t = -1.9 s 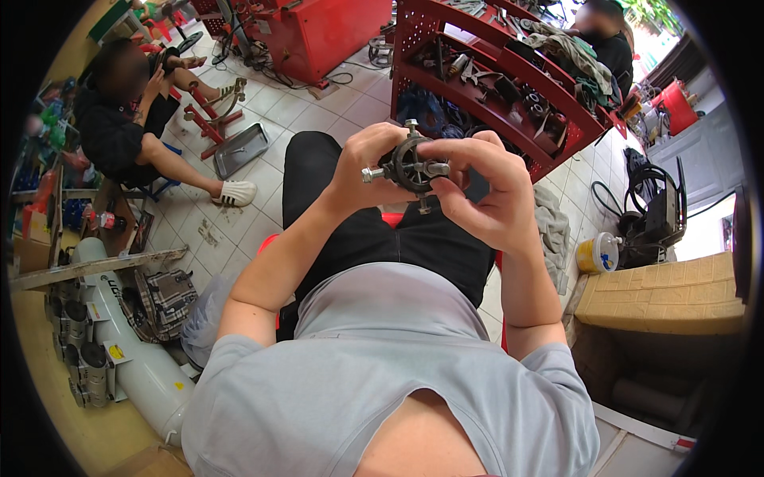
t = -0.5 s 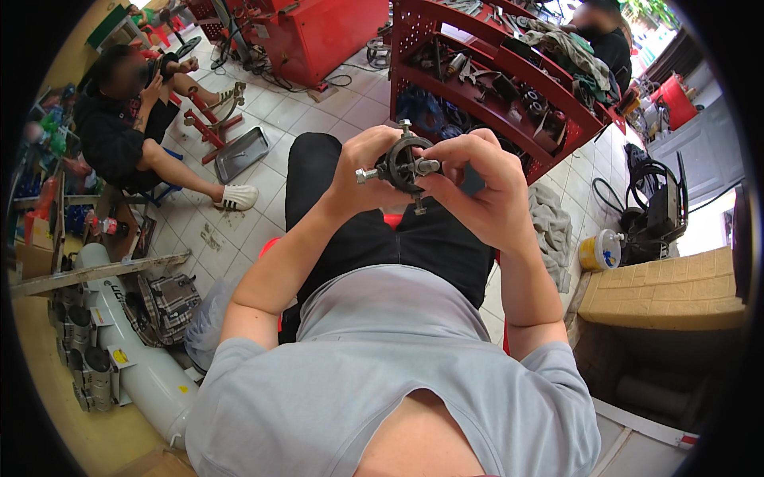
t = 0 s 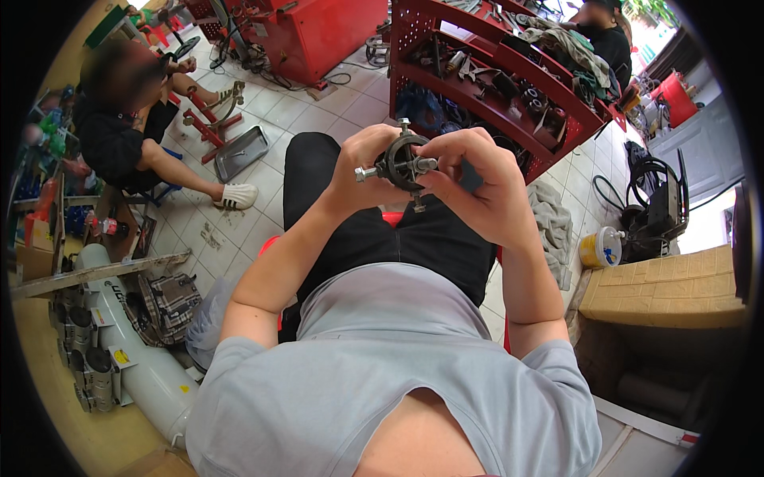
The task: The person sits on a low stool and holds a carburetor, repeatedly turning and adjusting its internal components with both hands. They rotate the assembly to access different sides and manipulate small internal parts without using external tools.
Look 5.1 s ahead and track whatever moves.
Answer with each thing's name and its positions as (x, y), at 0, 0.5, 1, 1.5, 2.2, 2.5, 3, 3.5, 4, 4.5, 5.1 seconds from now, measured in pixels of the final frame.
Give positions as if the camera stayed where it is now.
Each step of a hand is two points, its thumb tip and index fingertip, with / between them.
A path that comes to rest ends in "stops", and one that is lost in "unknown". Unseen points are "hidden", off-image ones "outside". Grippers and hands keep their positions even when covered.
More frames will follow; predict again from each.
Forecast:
right hand: (421, 182)/(422, 155) (424, 179)/(422, 156) (427, 173)/(424, 145) (427, 171)/(424, 145) (422, 175)/(428, 145) (434, 178)/(434, 148) (442, 165)/(453, 125) (439, 164)/(447, 132) (428, 170)/(439, 131) (416, 175)/(429, 131) (411, 187)/(433, 127)

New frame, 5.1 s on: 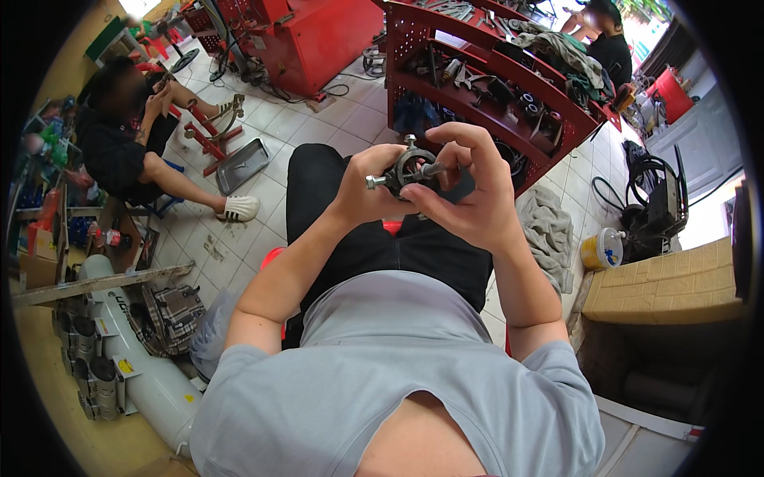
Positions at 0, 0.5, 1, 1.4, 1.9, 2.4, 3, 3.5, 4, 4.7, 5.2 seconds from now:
left hand: (423, 198)/(417, 167) (422, 190)/(414, 147) (421, 190)/(408, 153) (425, 192)/(414, 156) (422, 183)/(408, 157) (417, 186)/(405, 154) (417, 190)/(412, 153) (415, 188)/(405, 150) (415, 189)/(411, 153) stops
right hand: (407, 196)/(426, 137) (419, 190)/(452, 176) (413, 196)/(426, 181) (421, 192)/(431, 167) (429, 190)/(461, 150) (429, 216)/(467, 176) (431, 202)/(458, 158) (431, 216)/(462, 173) (430, 203)/(444, 166) (445, 178)/(441, 156) (440, 182)/(443, 159)

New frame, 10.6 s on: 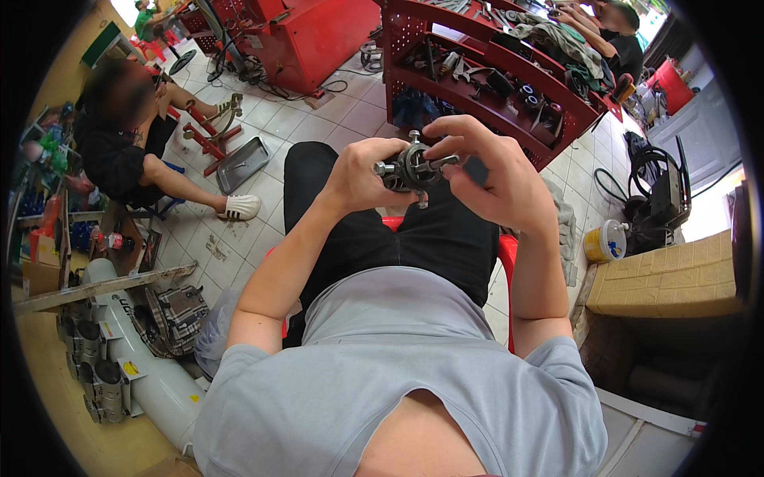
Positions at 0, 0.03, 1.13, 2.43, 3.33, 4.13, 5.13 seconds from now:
right hand: (450, 170)/(435, 132) (453, 171)/(435, 133) (440, 169)/(425, 133) (436, 157)/(425, 134) (434, 154)/(425, 128) stops

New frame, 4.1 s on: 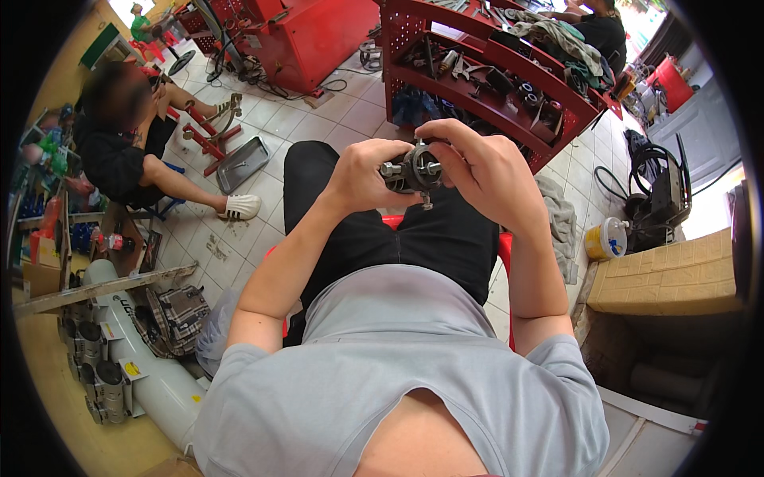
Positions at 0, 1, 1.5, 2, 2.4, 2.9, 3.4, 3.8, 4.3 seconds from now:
right hand: (434, 151)/(424, 131) (435, 148)/(426, 134) (434, 146)/(428, 135) (443, 173)/(430, 152) (435, 178)/(424, 160) (428, 179)/(419, 159) (429, 175)/(424, 155) stops

